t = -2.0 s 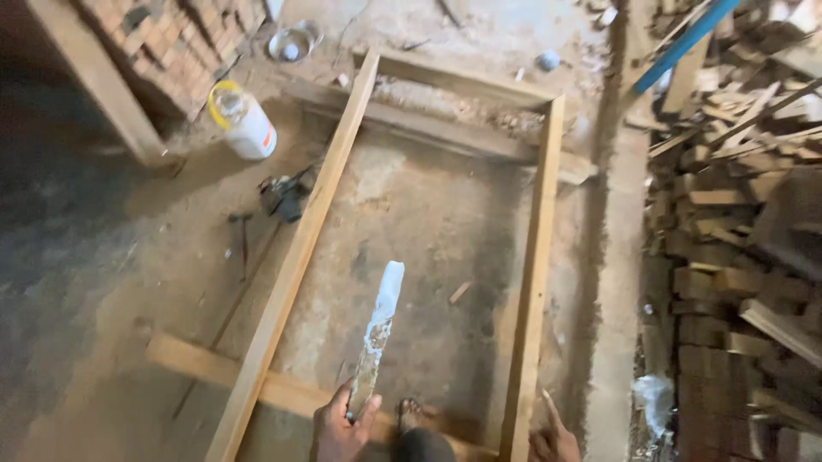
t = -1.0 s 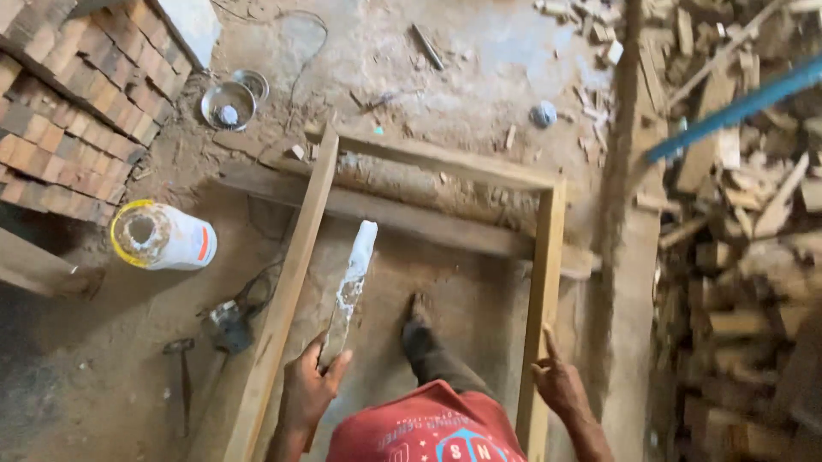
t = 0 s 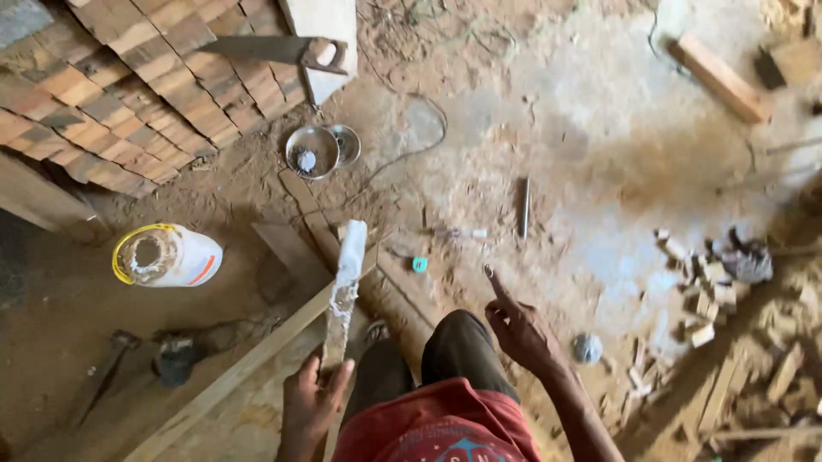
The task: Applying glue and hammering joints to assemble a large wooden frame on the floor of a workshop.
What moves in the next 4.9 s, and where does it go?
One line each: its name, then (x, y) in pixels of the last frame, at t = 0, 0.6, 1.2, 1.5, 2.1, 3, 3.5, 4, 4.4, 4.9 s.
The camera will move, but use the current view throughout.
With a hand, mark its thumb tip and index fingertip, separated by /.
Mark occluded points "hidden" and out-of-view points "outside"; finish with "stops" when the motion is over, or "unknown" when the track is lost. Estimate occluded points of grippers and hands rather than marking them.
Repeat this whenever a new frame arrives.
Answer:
wooden stick coated in white glue: (339, 308) (490, 183) (457, 183) (395, 217) (445, 221) (419, 223) stops
left hand: (350, 362)/(343, 370) (510, 221)/(484, 212) (495, 211)/(471, 213) (437, 225)/(419, 239) (453, 182)/(455, 190) (412, 209)/(415, 209) stops
right hand: (490, 315)/(491, 276) (522, 139)/(493, 129) (457, 114)/(423, 119) (386, 130)/(351, 125) (344, 177)/(337, 196) (367, 249)/(364, 265) (372, 245)/(368, 265) (375, 235)/(371, 255) (369, 226)/(367, 246) (371, 241)/(367, 264)

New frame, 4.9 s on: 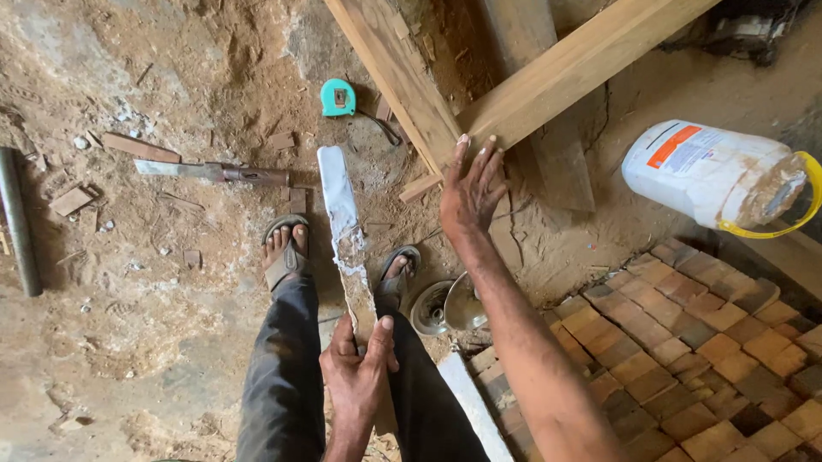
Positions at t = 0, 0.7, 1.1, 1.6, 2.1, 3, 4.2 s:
wooden stick coated in white glue: (352, 261) (356, 262) (351, 261) (352, 259) (347, 262) (371, 272) (402, 263)
left hand: (385, 321)/(381, 319) (389, 322)/(383, 312) (386, 320)/(379, 312) (386, 320)/(378, 308) (382, 323)/(375, 312) (380, 331)/(354, 304) (381, 333)/(331, 290)
right hand: (445, 190)/(470, 141) (471, 184)/(478, 123) (457, 192)/(467, 141) (441, 226)/(464, 181) (421, 222)/(461, 168) (426, 221)/(452, 172) (483, 216)/(483, 170)

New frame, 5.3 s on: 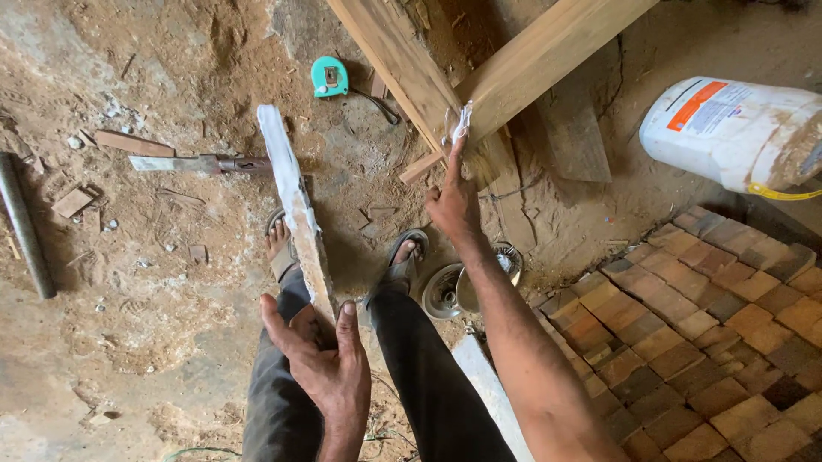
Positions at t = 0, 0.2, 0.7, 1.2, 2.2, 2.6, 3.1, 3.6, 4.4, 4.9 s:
wooden stick coated in white glue: (303, 225) (307, 226) (312, 227) (322, 229) (305, 230) (318, 229) (320, 229) (320, 226) (301, 227) (284, 245)
left hand: (348, 308)/(261, 303) (353, 307)/(264, 299) (350, 310)/(262, 298) (359, 309)/(269, 297) (350, 310)/(257, 300) (354, 309)/(262, 299) (358, 308)/(266, 299) (358, 308)/(265, 299) (349, 308)/(246, 303) (328, 323)/(234, 318)
right hand: (438, 188)/(468, 134) (436, 200)/(469, 141) (435, 183)/(469, 122) (435, 216)/(467, 155) (427, 198)/(472, 149) (434, 175)/(464, 138) (455, 215)/(481, 159) (446, 189)/(466, 135) (434, 203)/(470, 132) (436, 184)/(469, 129)

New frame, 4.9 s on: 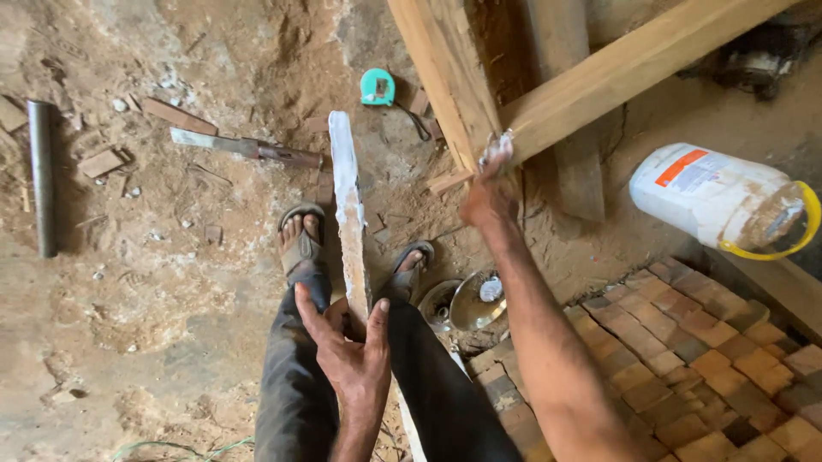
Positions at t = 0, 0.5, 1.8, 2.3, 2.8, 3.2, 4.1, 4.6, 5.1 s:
wooden stick coated in white glue: (349, 226) (292, 193) outside hidden hidden hidden hidden hidden hidden
left hand: (380, 303)/(293, 287) (328, 287)/(231, 271) outside unknown
right hand: (469, 196)/(507, 152) (386, 138)/(381, 96) (540, 288)/(523, 267) outside unknown

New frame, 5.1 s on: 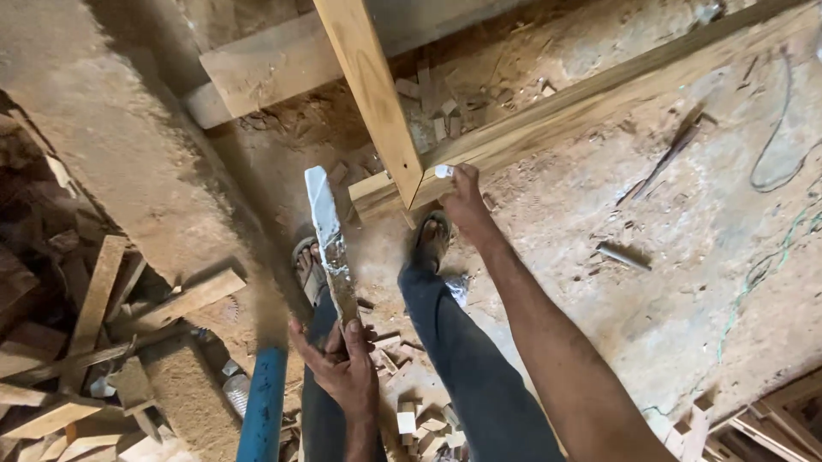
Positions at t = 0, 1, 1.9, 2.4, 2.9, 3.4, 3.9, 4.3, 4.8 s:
wooden stick coated in white glue: (335, 261) (320, 248) (321, 252) (321, 249) (326, 253) (325, 249) (325, 248) (330, 254) (332, 256)
left hand: (353, 327)/(292, 321) (339, 311)/(285, 305) (339, 318)/(284, 309) (338, 317)/(282, 308) (341, 321)/(287, 312) (340, 318)/(284, 308) (340, 322)/(285, 310) (343, 326)/(288, 313) (345, 327)/(289, 315)
right hand: (443, 200)/(440, 170) (406, 230)/(422, 189) (398, 226)/(429, 177) (397, 247)/(423, 200) (391, 231)/(421, 186) (395, 245)/(412, 212) (399, 244)/(423, 199) (416, 239)/(435, 194) (409, 249)/(422, 214)

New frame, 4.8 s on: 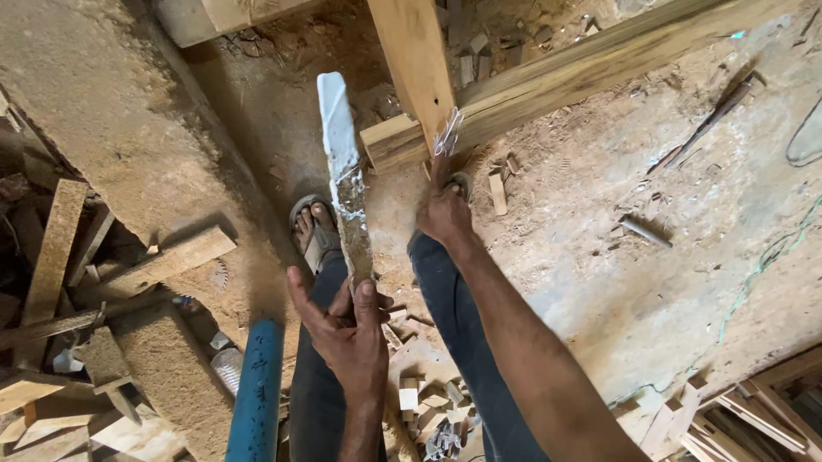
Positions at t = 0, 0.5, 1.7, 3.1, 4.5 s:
wooden stick coated in white glue: (348, 195) (360, 189) (411, 213) (380, 204) (377, 195)
left hand: (365, 286)/(291, 269) (370, 284)/(303, 264) (394, 283)/(330, 254) (376, 280)/(307, 257) (372, 274)/(298, 250)
right hand: (427, 205)/(445, 162) (422, 191)/(453, 131) (455, 173)/(471, 105) (429, 184)/(456, 130) (424, 203)/(463, 139)

